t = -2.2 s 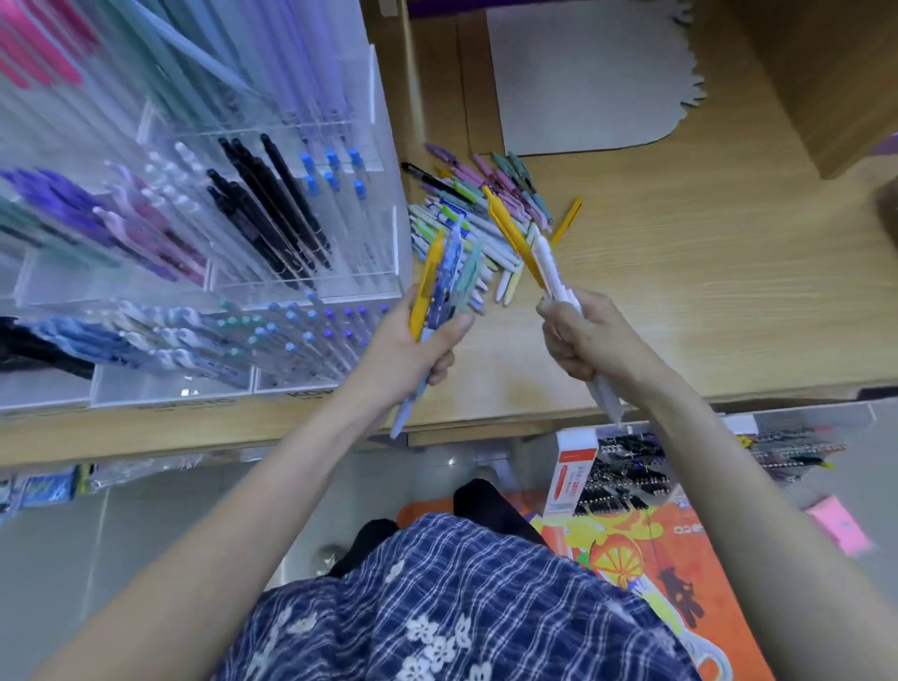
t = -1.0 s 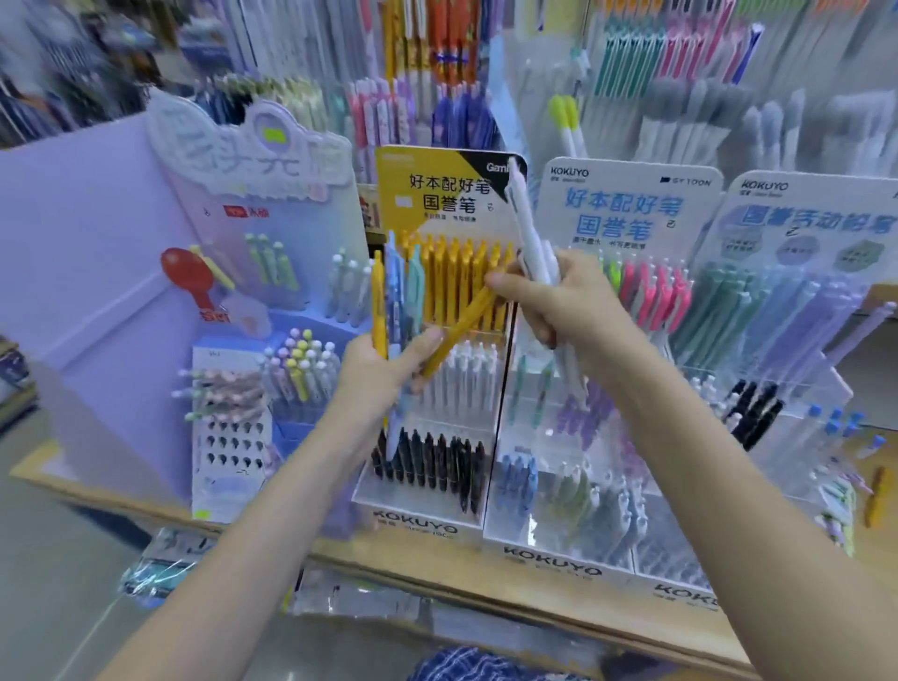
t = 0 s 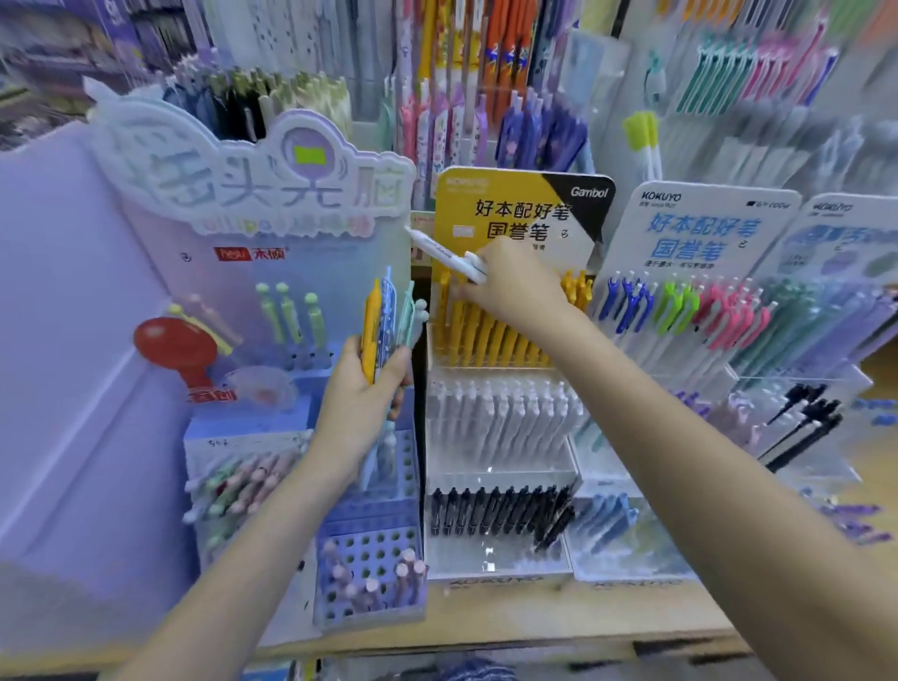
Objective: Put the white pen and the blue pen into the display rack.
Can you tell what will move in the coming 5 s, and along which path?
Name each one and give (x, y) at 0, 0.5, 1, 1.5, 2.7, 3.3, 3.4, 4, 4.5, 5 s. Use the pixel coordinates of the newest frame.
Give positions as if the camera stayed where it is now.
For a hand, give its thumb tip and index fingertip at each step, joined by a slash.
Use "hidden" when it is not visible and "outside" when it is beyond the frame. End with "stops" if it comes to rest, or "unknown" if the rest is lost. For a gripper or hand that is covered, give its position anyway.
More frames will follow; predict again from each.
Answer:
yellow pen: (370, 340) (424, 356) (469, 253) (447, 307) (442, 310) hidden hidden hidden hidden hidden
bunch of white pens: (463, 264) (474, 280) (576, 193) (471, 257) (482, 266) (607, 366) (648, 370) (697, 384) (617, 384) (657, 356)
mint green pen: (404, 320) (453, 353) (387, 332) (392, 334) (406, 331) (539, 374) (566, 380) (641, 418) (625, 424) (629, 421)
blue patterned pen: (386, 326) (432, 330) (370, 324) (377, 328) (388, 326) (506, 359) (527, 365) (568, 379) (565, 415) (568, 420)
blue patterned pen: hidden hidden (356, 329) (362, 335) (373, 332) (486, 364) (505, 367) (551, 384) (550, 420) (550, 426)
left hand: (402, 345)/(396, 349) (441, 366)/(415, 365) (379, 349)/(361, 351) (384, 353)/(365, 348) (399, 353)/(390, 352) (507, 388)/(507, 382) (524, 393)/(526, 387) (570, 404)/(577, 397) (570, 434)/(574, 437) (573, 447)/(578, 444)
right hand: (452, 283)/(481, 287) (443, 313)/(455, 318) (528, 220)/(532, 215) (470, 269)/(472, 270) (451, 279)/(471, 283) (561, 354)/(568, 357) (602, 358)/(605, 361) (665, 389)/(667, 395) (617, 385)/(631, 390) (626, 369)/(633, 374)

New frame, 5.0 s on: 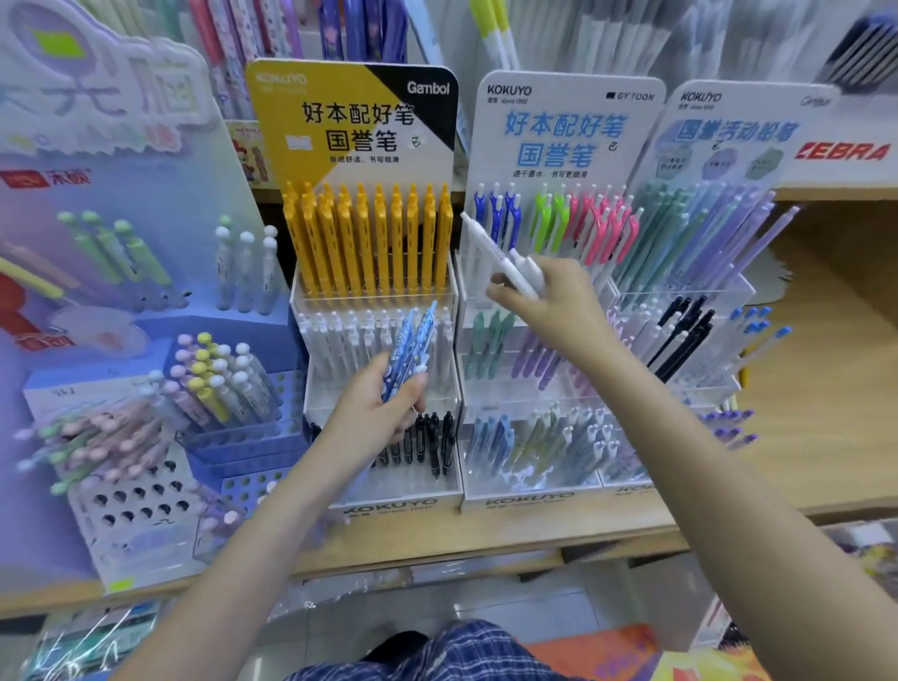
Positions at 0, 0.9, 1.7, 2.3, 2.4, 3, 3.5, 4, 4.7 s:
bunch of white pens: (516, 272) (527, 422) (495, 425) (528, 400) (530, 396) (499, 427) (472, 427) (525, 401) (553, 401)
blue patterned pen: (420, 344) (498, 447) (489, 455) hidden hidden hidden hidden hidden hidden
blue patterned pen: (400, 351) (413, 373) (409, 386) (468, 423) (470, 429) (488, 450) (482, 459) (498, 445) (498, 445)
pale blue pen: hidden (424, 393) (418, 407) (475, 443) (479, 448) (387, 410) (387, 413) (395, 404) (452, 403)
left hand: (425, 371)/(429, 367) (421, 382)/(432, 390) (414, 395)/(422, 409) (476, 442)/(481, 455) (479, 448)/(481, 463) (403, 401)/(402, 377) (400, 407)/(401, 386) (405, 404)/(413, 393) (424, 418)/(435, 405)
right hand: (484, 288)/(495, 294) (514, 426)/(523, 434) (497, 433)/(503, 425) (482, 403)/(489, 406) (483, 403)/(491, 406) (493, 443)/(510, 441) (469, 455)/(490, 451) (499, 405)/(509, 408) (507, 386)/(511, 382)

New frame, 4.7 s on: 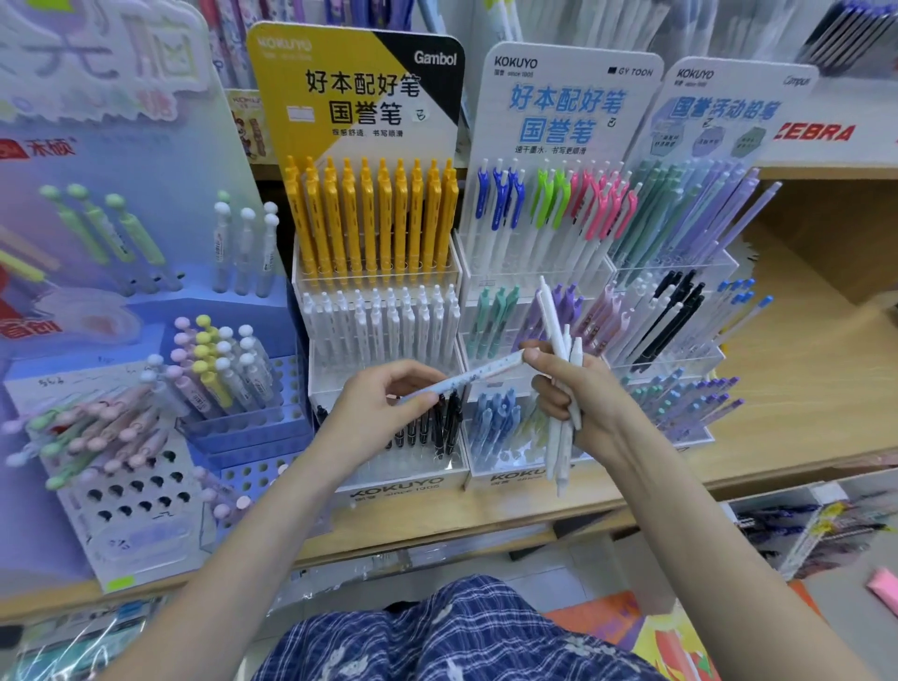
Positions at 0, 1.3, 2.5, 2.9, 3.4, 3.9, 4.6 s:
bunch of white pens: (564, 372) (655, 405) (617, 386) (608, 393) (587, 395) (611, 380) (548, 310)
pale blue pen: (466, 378) (625, 407) (596, 416) (592, 421) (576, 424) hidden hidden
left hand: (438, 393)/(449, 380) (487, 400)/(491, 371) (574, 406)/(571, 396) (575, 406)/(574, 393) (572, 405)/(569, 394) (560, 370)/(562, 363) (515, 356)/(510, 351)
right hand: (519, 359)/(522, 356) (626, 407)/(634, 415) (610, 384)/(624, 401) (598, 399)/(612, 407) (580, 400)/(587, 399) (584, 394)/(615, 400) (500, 325)/(503, 332)

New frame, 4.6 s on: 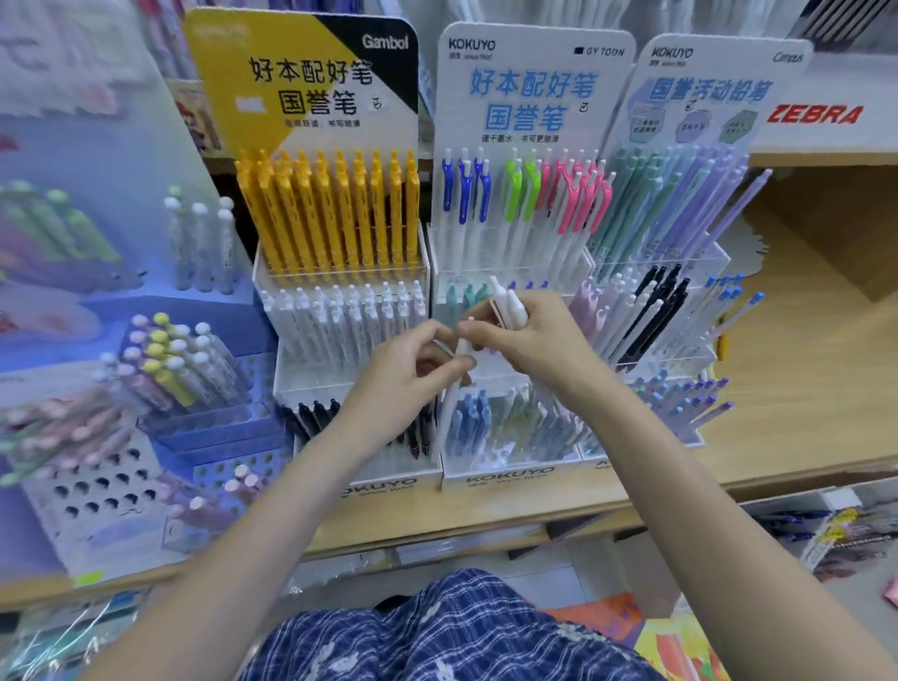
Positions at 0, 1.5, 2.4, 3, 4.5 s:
bunch of white pens: (508, 309) (321, 273) (328, 243) (326, 260) (284, 295)
left hand: (474, 357)/(469, 352) (280, 381)/(301, 376) (284, 396)/(293, 381) (272, 394)/(290, 392) (274, 389)/(290, 389)
right hand: (458, 325)/(462, 332) (282, 282)/(299, 280) (276, 253)/(281, 268) (279, 262)/(306, 286) (232, 295)/(248, 297)

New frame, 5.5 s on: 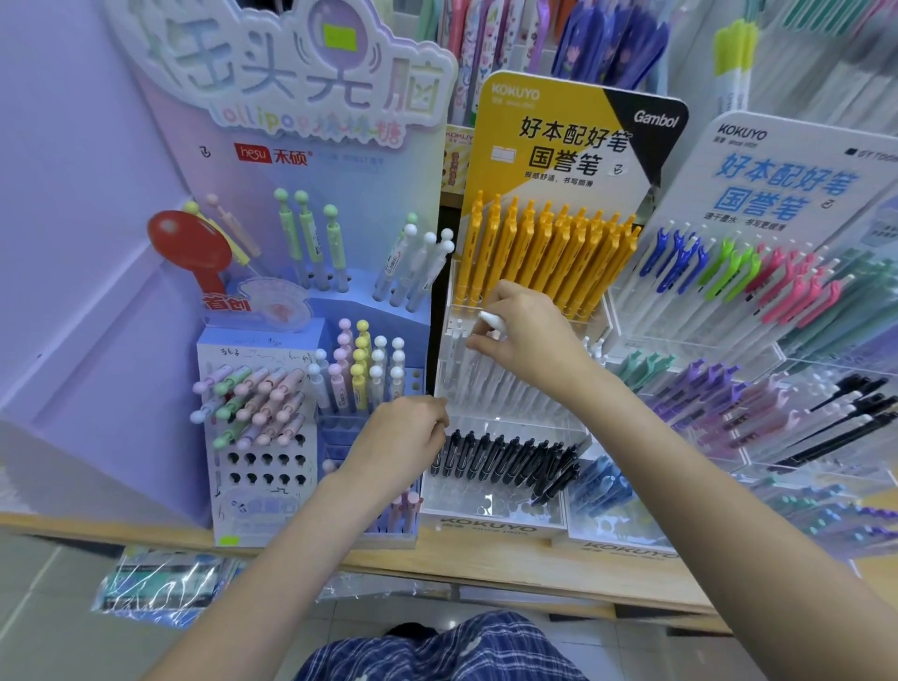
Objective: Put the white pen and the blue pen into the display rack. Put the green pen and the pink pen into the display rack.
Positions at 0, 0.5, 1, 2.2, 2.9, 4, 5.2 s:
bunch of white pens: (492, 323) (483, 324) (557, 350) (463, 332) (451, 369) hidden hidden
left hand: (439, 412)/(448, 410) (440, 417)/(445, 418) (492, 407)/(500, 391) (444, 427)/(452, 409) (438, 413)/(444, 415) (672, 437)/(682, 425) (866, 500)/(844, 453)
right hand: (460, 332)/(478, 328) (460, 336)/(482, 334) (585, 261)/(544, 307) (461, 319)/(459, 288) (443, 363)/(444, 338) (858, 432)/(849, 421) (784, 397)/(757, 381)

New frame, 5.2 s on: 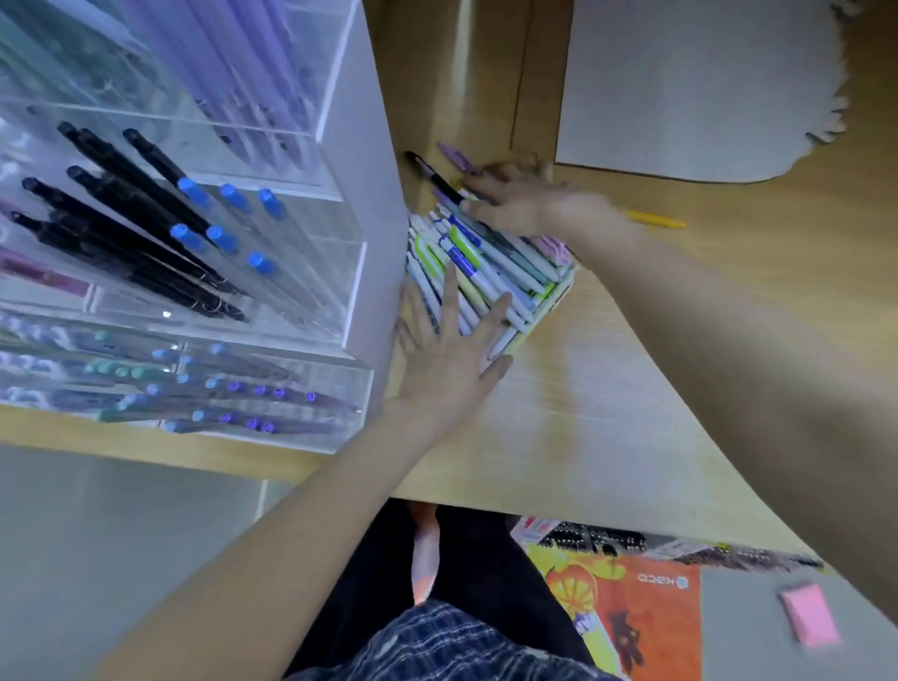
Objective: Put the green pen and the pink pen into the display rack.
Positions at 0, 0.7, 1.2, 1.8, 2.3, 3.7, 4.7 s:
yellow pen: (645, 219) (638, 224) (581, 283) (575, 321) (628, 339) outside outside
bunch of green and pink pens: hidden (570, 273) (549, 285) (548, 310) (590, 321) outside outside
white pen with lime green clip: hidden (528, 383) (528, 383) (537, 406) (539, 403) outside outside
white pen with pale yellow grip: (544, 306) (544, 306) (544, 306) (529, 467) (548, 434) outside outside
pile of assorted pens: (484, 260) (496, 287) (481, 297) (472, 331) stops
left hand: (509, 354)/(507, 288) (515, 386)/(496, 292) (484, 386)/(472, 307) (494, 464)/(519, 429) (485, 418)/(523, 385) outside outside
right hand: (461, 200)/(465, 175) (628, 230)/(633, 212) (564, 331)/(558, 294) (552, 325)/(567, 302) (608, 353)/(621, 341) outside outside

